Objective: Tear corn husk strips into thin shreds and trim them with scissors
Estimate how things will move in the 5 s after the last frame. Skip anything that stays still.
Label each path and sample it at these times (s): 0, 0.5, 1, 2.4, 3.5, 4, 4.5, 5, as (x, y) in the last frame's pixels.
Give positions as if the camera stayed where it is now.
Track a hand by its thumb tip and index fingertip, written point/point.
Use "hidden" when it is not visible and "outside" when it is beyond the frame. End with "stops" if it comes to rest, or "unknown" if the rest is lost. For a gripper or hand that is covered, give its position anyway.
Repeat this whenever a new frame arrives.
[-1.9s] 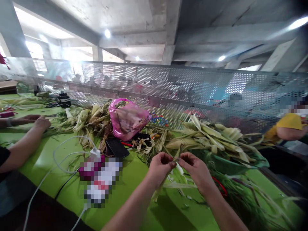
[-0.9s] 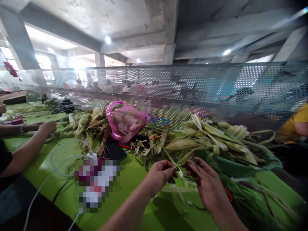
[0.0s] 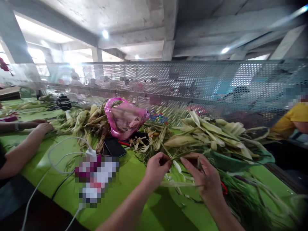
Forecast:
pale green corn husk strips: (172, 158) (170, 161) (175, 160) (167, 161) (178, 158) (175, 155) (159, 148) (182, 160)
left hand: (174, 161)/(170, 163) (170, 159)/(166, 163) (178, 162)/(173, 163) (170, 157)/(167, 157) (170, 164)/(173, 169) (173, 160)/(173, 167) (161, 150)/(163, 155) (177, 164)/(177, 171)
right hand: (182, 159)/(185, 158) (173, 168)/(170, 167) (185, 158)/(187, 159) (185, 156)/(180, 155) (196, 154)/(202, 143) (202, 154)/(203, 152) (175, 184)/(176, 186) (201, 153)/(199, 156)

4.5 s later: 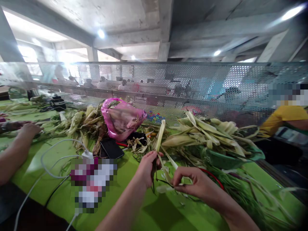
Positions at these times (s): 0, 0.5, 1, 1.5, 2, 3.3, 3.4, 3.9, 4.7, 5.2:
pale green corn husk strips: (157, 149) (180, 160) (170, 155) (173, 158) (172, 159) (170, 157) (166, 155) (169, 158) (174, 162) (173, 164)
left hand: (159, 150)/(162, 155) (175, 164)/(175, 171) (167, 156)/(169, 162) (169, 160)/(168, 166) (172, 161)/(172, 168) (169, 156)/(168, 165) (166, 154)/(163, 163) (169, 156)/(174, 163) (171, 159)/(178, 175) (173, 159)/(172, 168)
right hand: (174, 184)/(175, 186) (198, 152)/(196, 155) (192, 157)/(192, 161) (193, 159)/(191, 160) (179, 165)/(180, 161) (186, 162)/(186, 164) (181, 166)/(182, 168) (184, 158)/(186, 147) (182, 159)/(177, 158) (176, 164)/(173, 162)

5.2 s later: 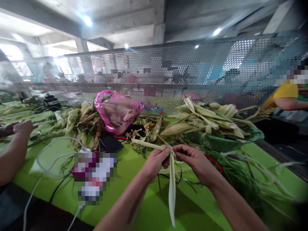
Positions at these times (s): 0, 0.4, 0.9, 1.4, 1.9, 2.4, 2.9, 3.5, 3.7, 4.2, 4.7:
pale green corn husk strips: (171, 152) (173, 155) (170, 151) (164, 147) (166, 164) (168, 147) (163, 147) (173, 148) (173, 148) (169, 144) (167, 144)
left hand: (171, 148)/(170, 156) (178, 154)/(175, 164) (171, 149)/(169, 157) (164, 144)/(165, 149) unknown
right hand: (174, 152)/(172, 150) (176, 151)/(169, 149) (172, 151)/(170, 148) (170, 155)/(166, 155) (168, 161)/(162, 156) (174, 150)/(174, 149) (170, 157)/(164, 151) (176, 149)/(176, 149) (176, 149)/(175, 147) (175, 150)/(179, 143) (175, 148)/(173, 146)

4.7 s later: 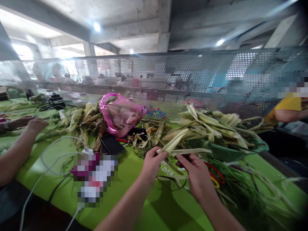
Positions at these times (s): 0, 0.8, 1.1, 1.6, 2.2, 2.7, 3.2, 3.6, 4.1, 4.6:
pale green corn husk strips: (170, 150) (173, 154) (174, 153) (174, 153) (168, 150) (169, 155) (170, 154) (172, 157) stops
left hand: (168, 152)/(164, 155) (173, 157)/(172, 161) (178, 160)/(175, 159) (176, 156)/(176, 159) (170, 151)/(167, 155) (173, 154)/(169, 159) (172, 157)/(170, 161) (171, 161)/(169, 165) (172, 163)/(169, 166) (175, 168)/(174, 169)
right hand: (177, 154)/(176, 152) (176, 156)/(176, 156) (177, 155)/(176, 155) (177, 155)/(178, 157) (174, 153)/(171, 158) (185, 153)/(179, 149) (175, 158)/(176, 160) (176, 160)/(177, 163) (176, 160)/(175, 151) (174, 160)/(172, 161)

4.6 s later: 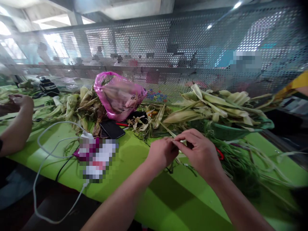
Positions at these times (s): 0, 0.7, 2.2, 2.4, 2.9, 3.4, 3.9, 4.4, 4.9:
pale green corn husk strips: (173, 138) (171, 134) (170, 133) (171, 133) (173, 131) (178, 131) (172, 131) (181, 137) (177, 136)
left hand: (177, 148)/(176, 149) (174, 137)/(176, 139) (168, 130)/(168, 137) (170, 129)/(168, 138) (169, 130)/(170, 132) (169, 128)/(175, 130) (172, 131)/(176, 135) (184, 141)/(185, 136) (184, 142)/(183, 137)
right hand: (176, 140)/(175, 141) (176, 137)/(175, 135) (183, 133)/(184, 130) (187, 131)/(187, 129) (178, 135)/(179, 133) (182, 136)/(182, 135) (179, 137)/(180, 137) (181, 134)/(183, 137) (180, 137)/(178, 135)

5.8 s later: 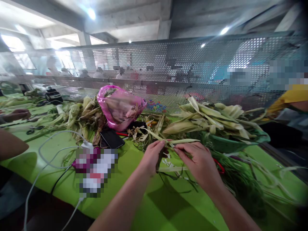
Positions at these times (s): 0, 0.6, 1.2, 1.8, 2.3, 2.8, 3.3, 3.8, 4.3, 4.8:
pale green corn husk strips: (170, 143) (170, 144) (177, 149) (169, 150) (174, 145) (176, 145) (178, 145) (174, 144) (174, 146) (177, 149)
left hand: (167, 141)/(171, 142) (169, 142)/(172, 147) (179, 150)/(176, 154) (184, 163)/(184, 165) (172, 152)/(176, 153) (170, 151)/(175, 147) (172, 154)/(172, 153) (176, 148)/(176, 144) (174, 147)/(172, 150) (178, 150)/(177, 149)
right hand: (176, 150)/(174, 148) (178, 145)/(173, 143) (185, 143)/(185, 146) (175, 152)/(171, 152) (173, 150)/(172, 146) (172, 149)/(170, 149) (179, 145)/(175, 144) (177, 146)/(173, 148) (176, 148)/(176, 152) (180, 146)/(180, 149)

